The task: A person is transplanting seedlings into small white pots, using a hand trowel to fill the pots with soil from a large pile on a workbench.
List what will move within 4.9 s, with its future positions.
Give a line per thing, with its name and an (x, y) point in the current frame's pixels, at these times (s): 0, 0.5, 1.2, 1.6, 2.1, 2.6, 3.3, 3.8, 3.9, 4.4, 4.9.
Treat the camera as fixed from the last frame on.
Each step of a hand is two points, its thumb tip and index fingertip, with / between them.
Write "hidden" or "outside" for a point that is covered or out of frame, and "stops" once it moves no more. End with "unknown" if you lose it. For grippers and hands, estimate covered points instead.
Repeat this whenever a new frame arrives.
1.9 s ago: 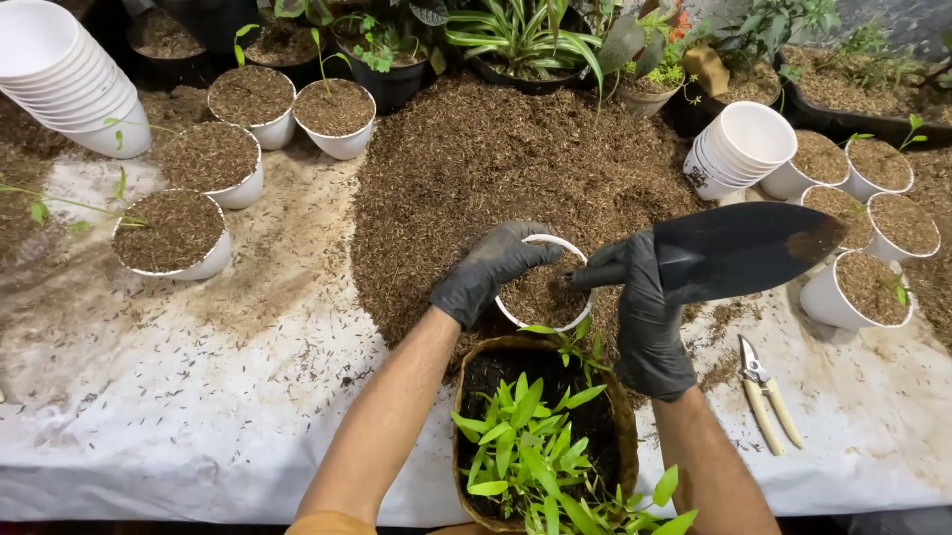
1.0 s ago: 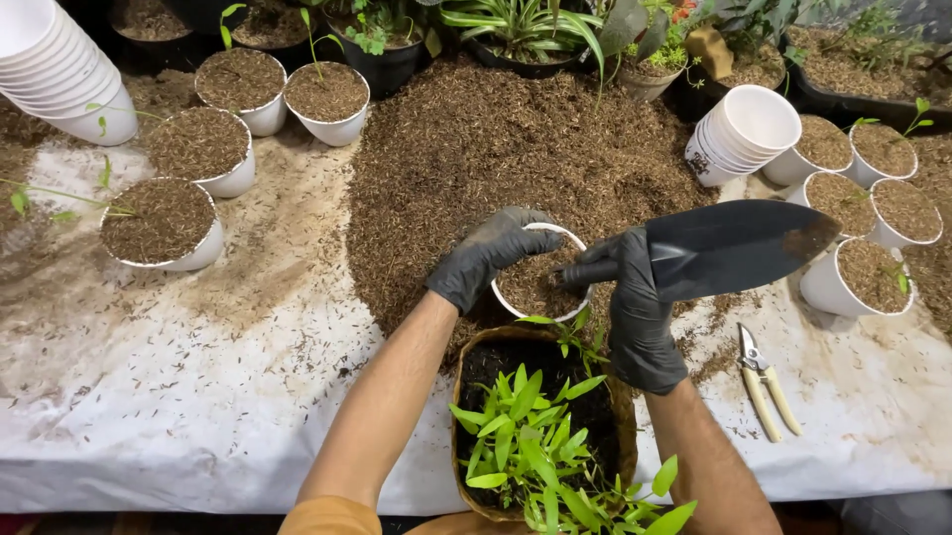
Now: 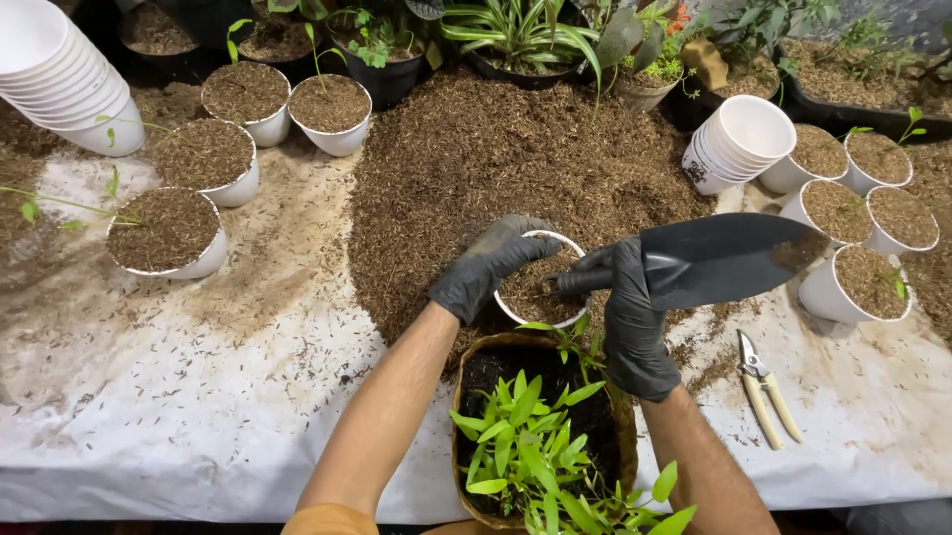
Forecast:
black hand trowel: (684, 265) (658, 257) (652, 247) (665, 251) (665, 238) (744, 205) (646, 263) stops
left hand: (567, 248)/(560, 243) (566, 242)/(562, 238) (541, 239)/(543, 237) (539, 274)/(531, 225) (535, 271)/(526, 225) (537, 264)/(530, 223) (504, 256)/(507, 238) (516, 254)/(504, 227) (531, 268)/(498, 220) (540, 267)/(523, 208) (550, 287)/(524, 219)
right hand: (617, 225)/(590, 243) (594, 233)/(575, 261) (597, 217)/(571, 244) (605, 224)/(581, 249) (616, 219)/(596, 239) (718, 210)/(711, 215) (645, 265)/(637, 278) (640, 283)/(652, 282) (646, 274)/(661, 267) (533, 293)/(551, 257) (528, 286)/(554, 250)

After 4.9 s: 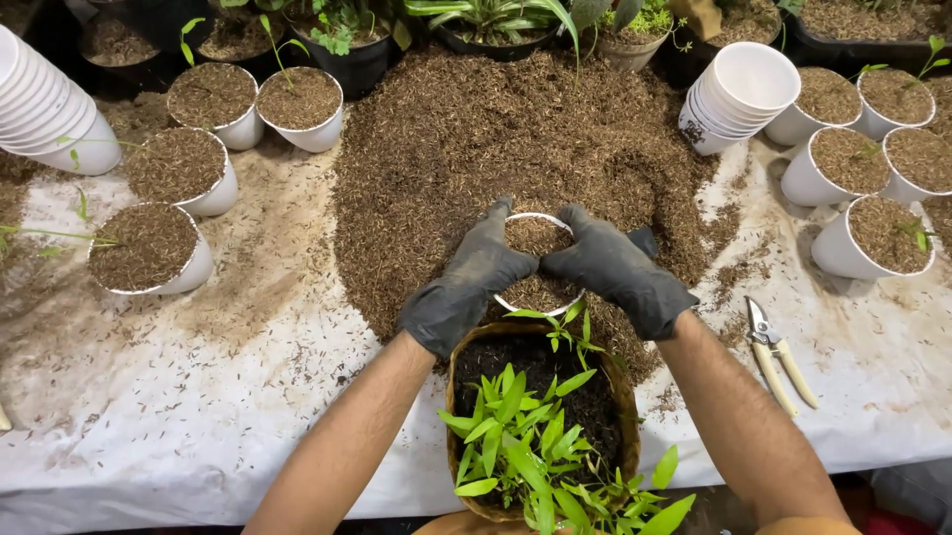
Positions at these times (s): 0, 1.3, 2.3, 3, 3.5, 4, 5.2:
left hand: (544, 272)/(513, 202) (541, 277)/(519, 217) (530, 265)/(527, 219) (532, 254)/(524, 218) (525, 257)/(526, 254) (533, 255)/(536, 266) (537, 259)/(534, 272)
right hand: (519, 274)/(547, 233) (521, 279)/(543, 235) (531, 268)/(541, 227) (522, 250)/(534, 222) (545, 262)/(540, 271) (540, 266)/(517, 270) (543, 263)/(524, 267)

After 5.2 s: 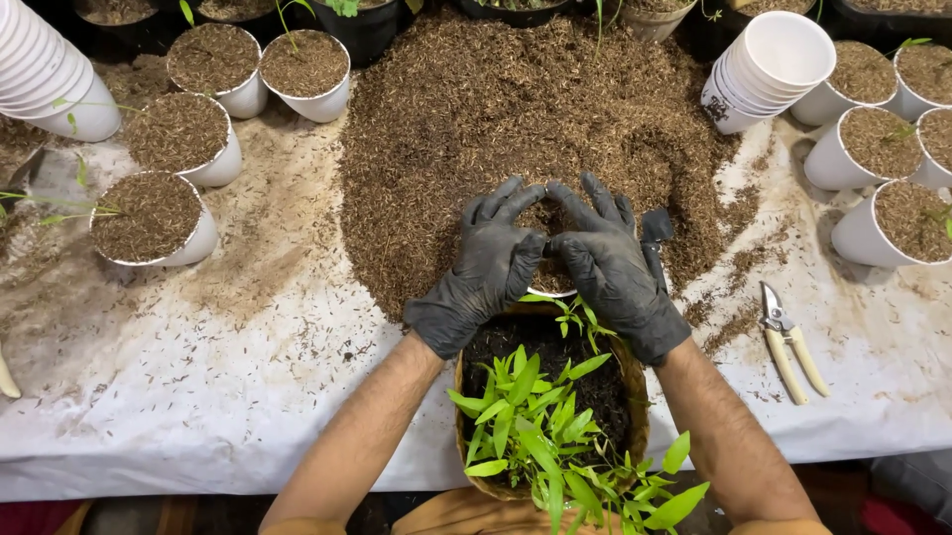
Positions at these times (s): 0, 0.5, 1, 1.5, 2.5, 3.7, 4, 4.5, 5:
two-leaf seedling: (565, 306) (565, 306) (565, 306) (565, 306) (572, 298) (567, 302) (563, 300) (553, 217) (556, 192)
left hand: (548, 238)/(544, 251) (543, 231)/(537, 236) (526, 329)/(525, 323) (570, 333)/(564, 327) (578, 324)/(569, 319) (569, 309)/(557, 306) (564, 308)/(553, 305) (561, 228)/(551, 240) (576, 200)/(559, 199)
right hand: (557, 241)/(535, 245) (560, 234)/(539, 234) (648, 265)/(633, 254) (613, 325)/(599, 301) (573, 329)/(572, 301) (579, 318)/(582, 288) (583, 317)/(580, 298) (653, 328)/(648, 261) (552, 234)/(555, 207)

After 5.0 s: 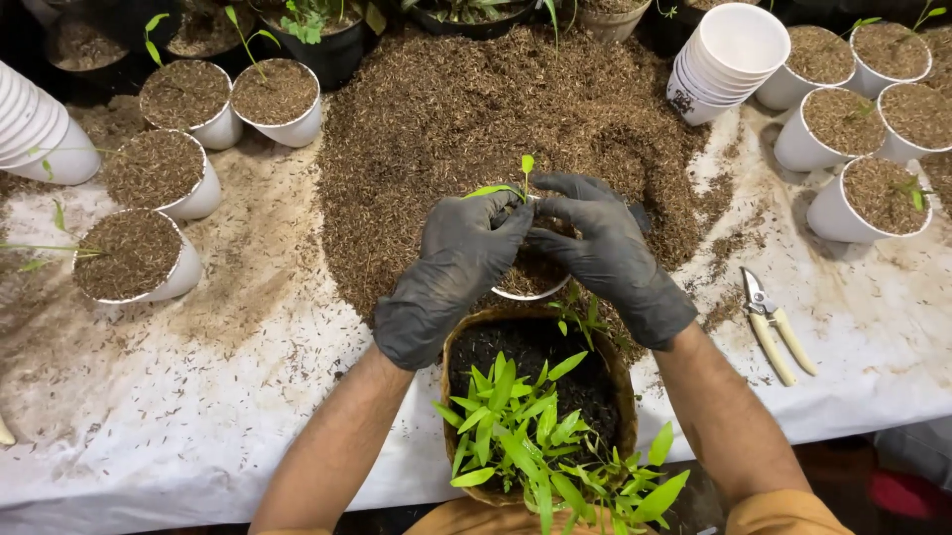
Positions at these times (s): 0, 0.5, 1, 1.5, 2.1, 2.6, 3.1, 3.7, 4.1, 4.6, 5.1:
two-leaf seedling: (522, 193) (515, 195) (502, 185) (485, 197) (498, 199) (500, 203) (504, 199) (503, 199) (512, 202) (530, 201) (538, 205)
left hand: (541, 200)/(527, 200) (535, 215)/(522, 204) (518, 203)/(507, 199) (504, 204)/(499, 215) (537, 220)/(518, 212) (536, 224)/(519, 215) (534, 219)/(521, 211) (530, 223)/(516, 214) (531, 226)/(516, 213) (491, 256)/(482, 231) (508, 255)/(505, 225)
right hand: (522, 234)/(523, 208) (514, 234)/(516, 229) (583, 218)/(559, 187) (578, 235)/(558, 194) (569, 241)/(550, 198) (593, 266)/(560, 222) (557, 311)/(517, 287) (556, 287)/(522, 250) (512, 244)/(516, 217) (511, 230)/(516, 223) (520, 236)/(519, 222)

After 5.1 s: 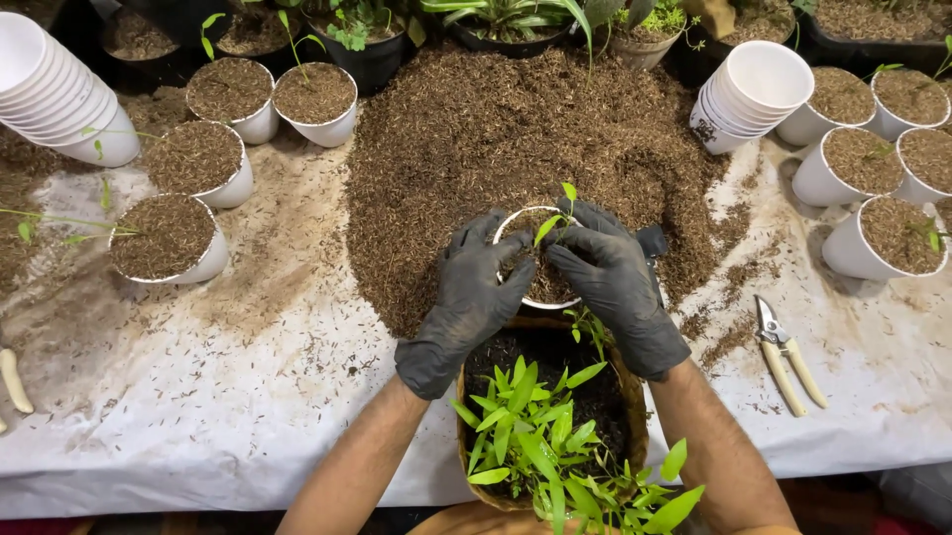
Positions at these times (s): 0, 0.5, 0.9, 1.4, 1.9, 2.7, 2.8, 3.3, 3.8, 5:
black hand trowel: (650, 241) (650, 241) (650, 241) (650, 241) (649, 244) (675, 252) (673, 254) (626, 249) (620, 240) (653, 228)
left hand: (531, 264)/(529, 235) (532, 246)/(532, 218) (541, 253)/(538, 226) (544, 255)/(546, 233) (501, 241)/(499, 232) (506, 225)/(512, 218) (510, 215)/(512, 236) (503, 227)/(504, 218) (499, 239)/(496, 243) (499, 245)/(498, 246)
right hand: (545, 246)/(544, 233) (572, 231)/(555, 199) (558, 246)/(552, 216) (556, 260)/(552, 238) (633, 305)/(651, 298) (673, 281)/(681, 278) (673, 289)/(676, 284) (645, 300)/(636, 279) (644, 286)/(636, 259) (646, 254)/(651, 248)

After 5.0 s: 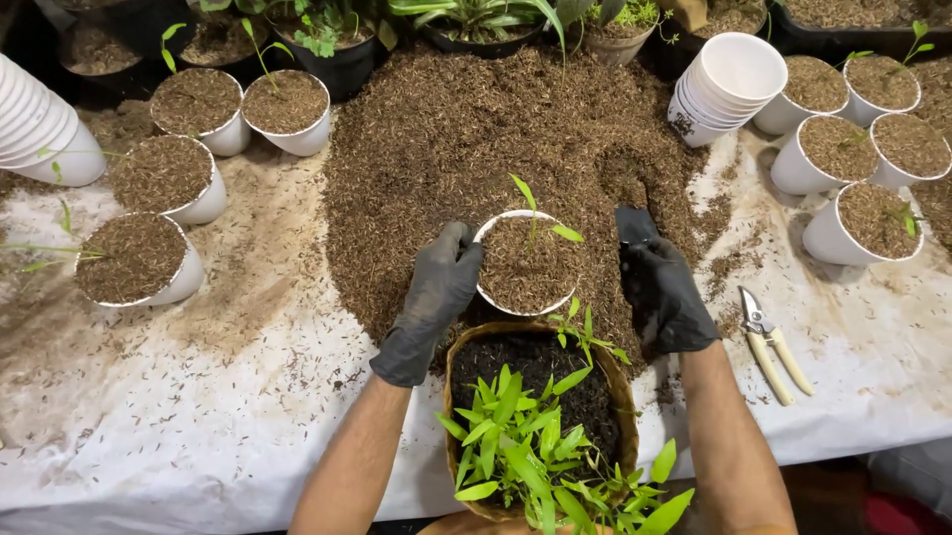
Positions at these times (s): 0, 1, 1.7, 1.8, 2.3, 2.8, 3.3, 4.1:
black hand trowel: (635, 224) (664, 254) (631, 216) (635, 218) (638, 256) (665, 258) (627, 211) (614, 254)
two-leaf seedling: (537, 218) (543, 227) (553, 224) (553, 223) (557, 230) (547, 230) (547, 236) (537, 231)
left hand: (480, 250)/(480, 251) (481, 266)/(471, 270) (484, 236)/(488, 228) (484, 234)/(488, 226) (487, 268)/(476, 259) (476, 241)/(479, 226) (479, 233)/(482, 225) (484, 240)/(474, 221)
right hand: (630, 251)/(634, 244) (676, 285)/(681, 273) (623, 239)/(628, 239) (634, 240)/(641, 242) (662, 290)/(664, 283) (674, 294)/(676, 289) (634, 238)/(618, 246) (648, 289)/(634, 264)

